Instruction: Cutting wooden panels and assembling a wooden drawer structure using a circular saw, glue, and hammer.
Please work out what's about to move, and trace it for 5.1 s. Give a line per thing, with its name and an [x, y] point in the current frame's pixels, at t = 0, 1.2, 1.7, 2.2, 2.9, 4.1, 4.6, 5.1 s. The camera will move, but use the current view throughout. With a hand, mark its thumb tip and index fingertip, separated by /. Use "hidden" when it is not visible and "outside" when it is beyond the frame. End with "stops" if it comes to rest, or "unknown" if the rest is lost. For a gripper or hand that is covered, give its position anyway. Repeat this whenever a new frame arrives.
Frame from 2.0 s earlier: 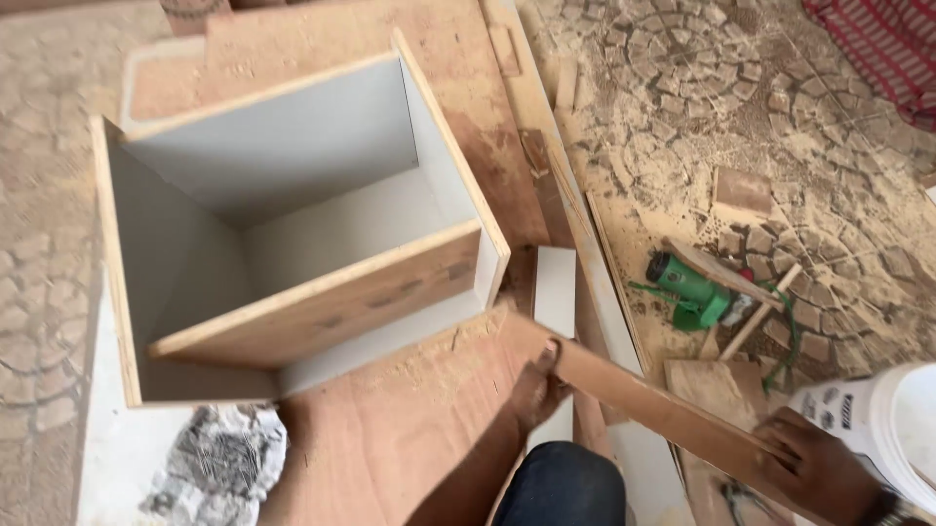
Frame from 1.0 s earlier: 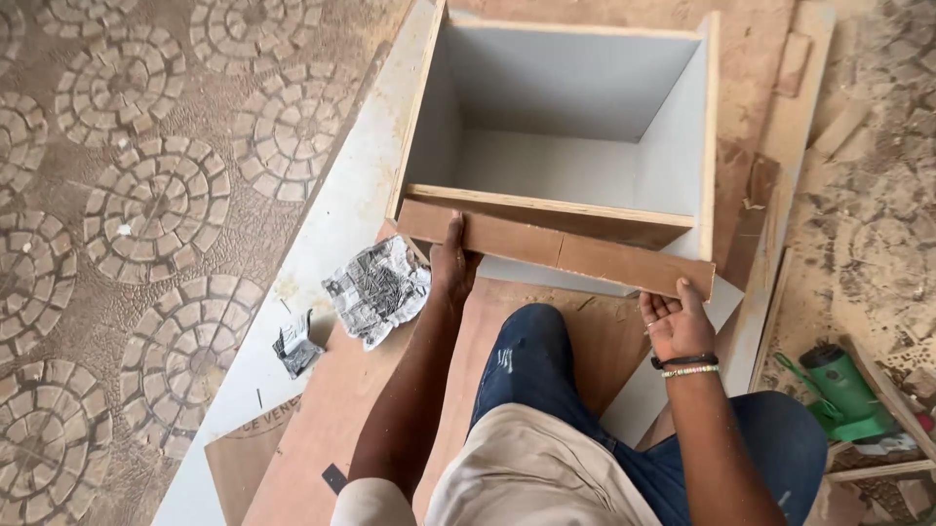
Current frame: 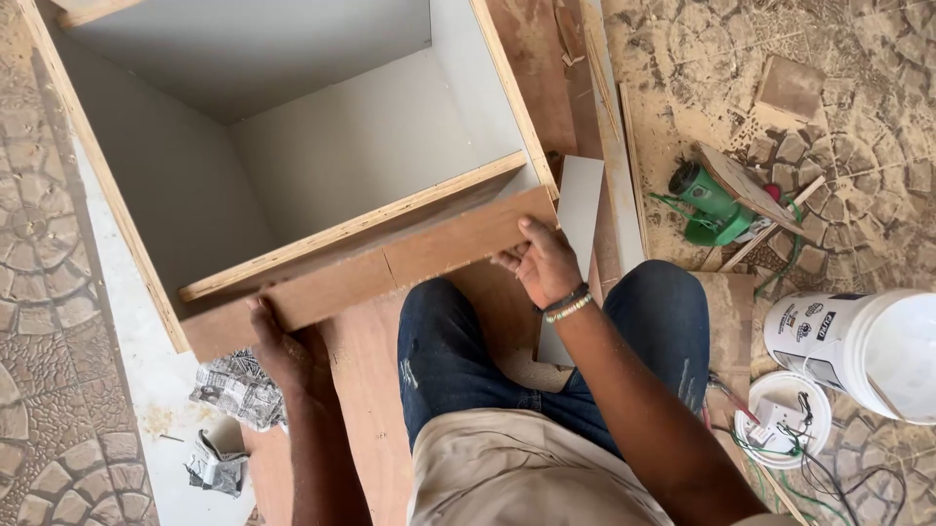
brown plywood strip with pencil mark: [373, 273] [389, 265] [387, 250] [387, 238] [406, 219] [380, 225] [384, 221] [385, 212]
left hand: [250, 303]/[269, 284] [244, 305]/[255, 284] [237, 287]/[251, 275] [247, 283]/[263, 272] [241, 252]/[249, 256] [404, 237]/[380, 176] [396, 231]/[381, 172] [389, 235]/[382, 175]
right hand: [527, 222]/[517, 212] [515, 207]/[513, 207] [520, 194]/[522, 192] [518, 201]/[514, 197] [537, 191]/[520, 142] [516, 147]/[524, 153] [515, 128]/[517, 148] [515, 131]/[524, 152]

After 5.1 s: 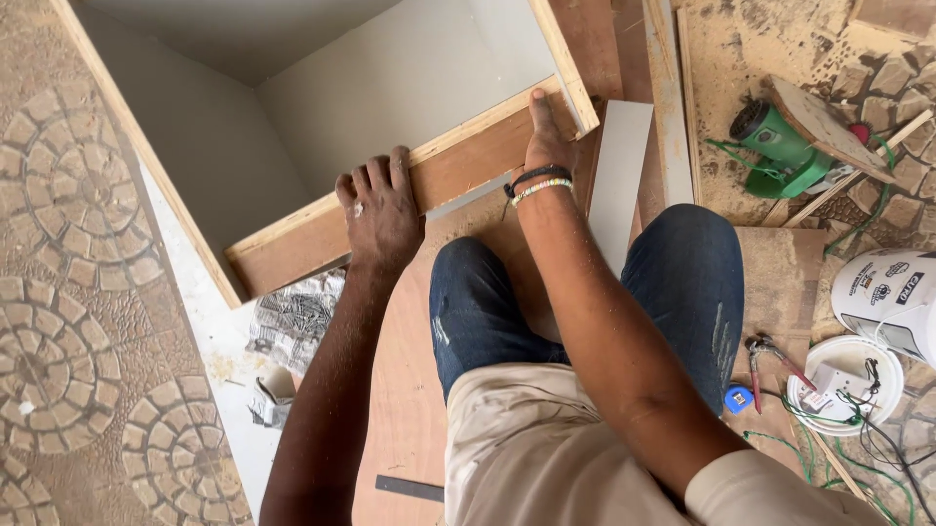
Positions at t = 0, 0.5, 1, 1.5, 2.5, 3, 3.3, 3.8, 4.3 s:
brown plywood strip with pencil mark: [402, 191] [397, 202] [391, 195] [398, 197] [428, 215] [443, 205] [402, 222] [406, 221] [412, 178]
left hand: [409, 215]/[395, 153] [396, 211]/[382, 157] [371, 249]/[332, 204] [353, 237]/[337, 196] [290, 210]/[217, 164] [351, 214]/[283, 163] [437, 219]/[413, 163] [428, 212]/[414, 164] [399, 221]/[365, 174]
right hand: [535, 91]/[550, 113] [531, 98]/[540, 113] [533, 98]/[541, 96] [531, 94]/[537, 100] [553, 98]/[555, 96] [585, 108]/[585, 107] [552, 110]/[562, 106] [548, 127]/[552, 132] [705, 198]/[704, 197]

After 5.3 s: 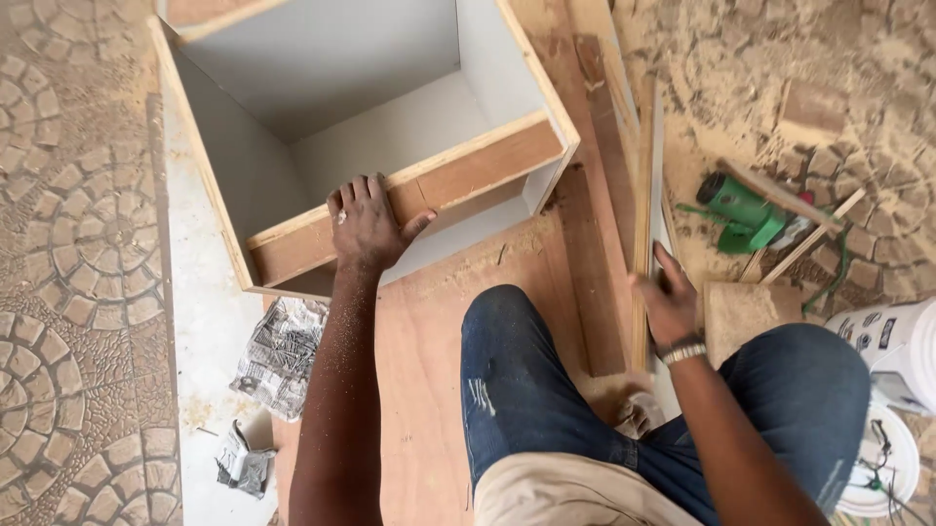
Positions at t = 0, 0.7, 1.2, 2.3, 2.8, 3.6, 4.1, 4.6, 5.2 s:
brown plywood strip with pencil mark: [411, 197] [408, 203] [420, 199] [423, 198] [439, 181] [443, 279] [435, 271] [421, 264] [420, 295]
white laminated strip: [646, 226] [605, 255] [615, 249] outside outside hidden hidden hidden hidden
left hand: [436, 213]/[371, 176] [433, 220]/[372, 176] [576, 177]/[550, 119] [446, 228]/[435, 190] [443, 209]/[419, 159] [553, 251]/[508, 179] [480, 241]/[481, 197] [472, 238]/[468, 196] [466, 290]/[445, 242]
right hand: [635, 276]/[657, 245] [585, 357]/[605, 298] [585, 347]/[607, 287] outside outside [846, 461]/[884, 461] [617, 264]/[599, 257] [540, 172]/[544, 187] [549, 213]/[543, 216]

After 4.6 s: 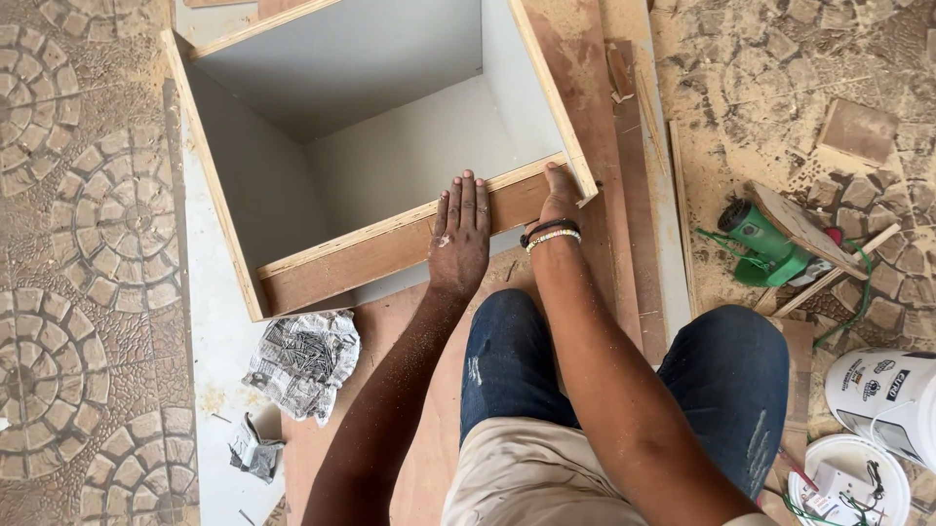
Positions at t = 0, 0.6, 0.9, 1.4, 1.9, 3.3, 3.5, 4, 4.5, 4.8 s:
brown plywood strip with pencil mark: [421, 240] [417, 270] [452, 297] [451, 325] [479, 382] [445, 219] [445, 222] [457, 215] [471, 285] [471, 285]
brown plywood strip: [601, 285] [601, 285] [601, 285] [601, 285] [601, 285] [601, 285] [605, 281] [617, 290] [681, 304] [690, 313]
left hand: [475, 220]/[474, 177] [465, 271]/[447, 221] [387, 317]/[357, 274] [368, 320]/[337, 282] outside/[706, 428] [418, 241]/[420, 215] [428, 227]/[423, 214] [427, 215]/[423, 205] [486, 299]/[468, 281] [560, 361]/[544, 361]
right hand: [549, 160]/[553, 176] [554, 201]/[549, 205] [673, 345]/[656, 340] [708, 392]/[687, 380] [734, 384]/[680, 343] [694, 328]/[705, 324] [619, 371]/[654, 356] [618, 392]/[662, 371] [731, 409]/[770, 367] [830, 394]/[826, 318]

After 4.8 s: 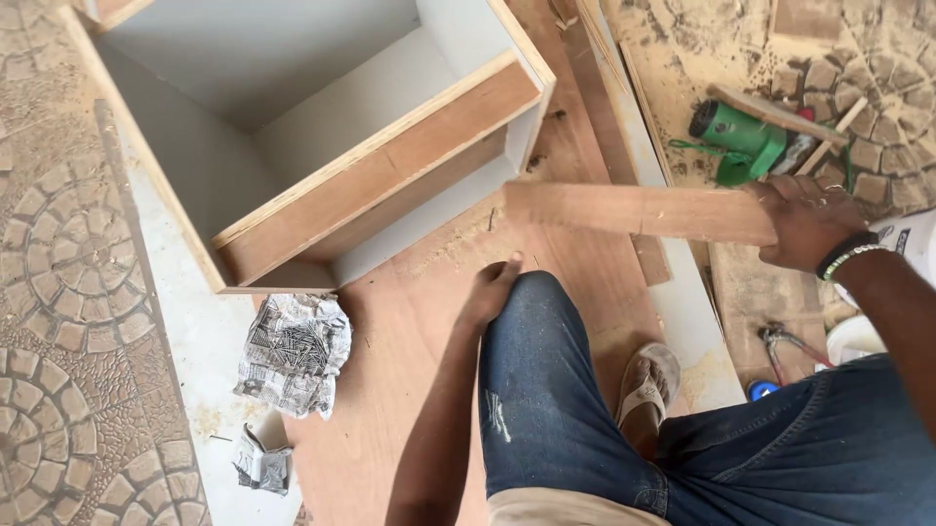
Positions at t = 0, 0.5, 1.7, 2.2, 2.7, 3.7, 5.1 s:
brown plywood strip with pencil mark: [380, 171] [380, 171] [380, 171] [380, 171] [380, 171] [413, 168] [463, 278]
brown plywood strip: [641, 212] [489, 207] [435, 188] [418, 193] [413, 199] [431, 196] [481, 292]
left hand: [510, 256]/[499, 265] [380, 223]/[392, 217] [305, 217]/[310, 218] [326, 235]/[317, 223] [312, 241]/[300, 237] [372, 208]/[354, 163] [430, 304]/[432, 270]
right hand: [761, 261]/[758, 190] [613, 202]/[618, 145] [528, 136]/[514, 144] [540, 136]/[523, 131] [521, 146]/[502, 135] [505, 132]/[509, 122] [585, 257]/[557, 270]

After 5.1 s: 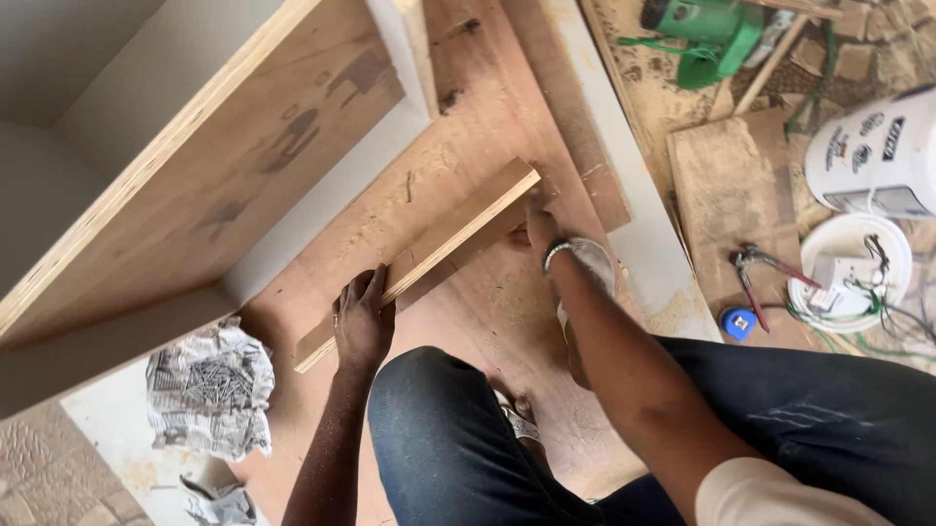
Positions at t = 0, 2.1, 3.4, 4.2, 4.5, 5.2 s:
brown plywood strip with pencil mark: [415, 263] [461, 235] [534, 218] [546, 195] [550, 192] [594, 208]
brown plywood strip: [446, 263] [504, 294] stops
wooden glue stick: hidden outside outside [714, 210] [698, 223] outside
left hand: [392, 301]/[380, 264] [484, 250]/[467, 212] [546, 223]/[531, 208] [529, 213]/[517, 199] [529, 211]/[516, 198] [596, 223]/[568, 187]

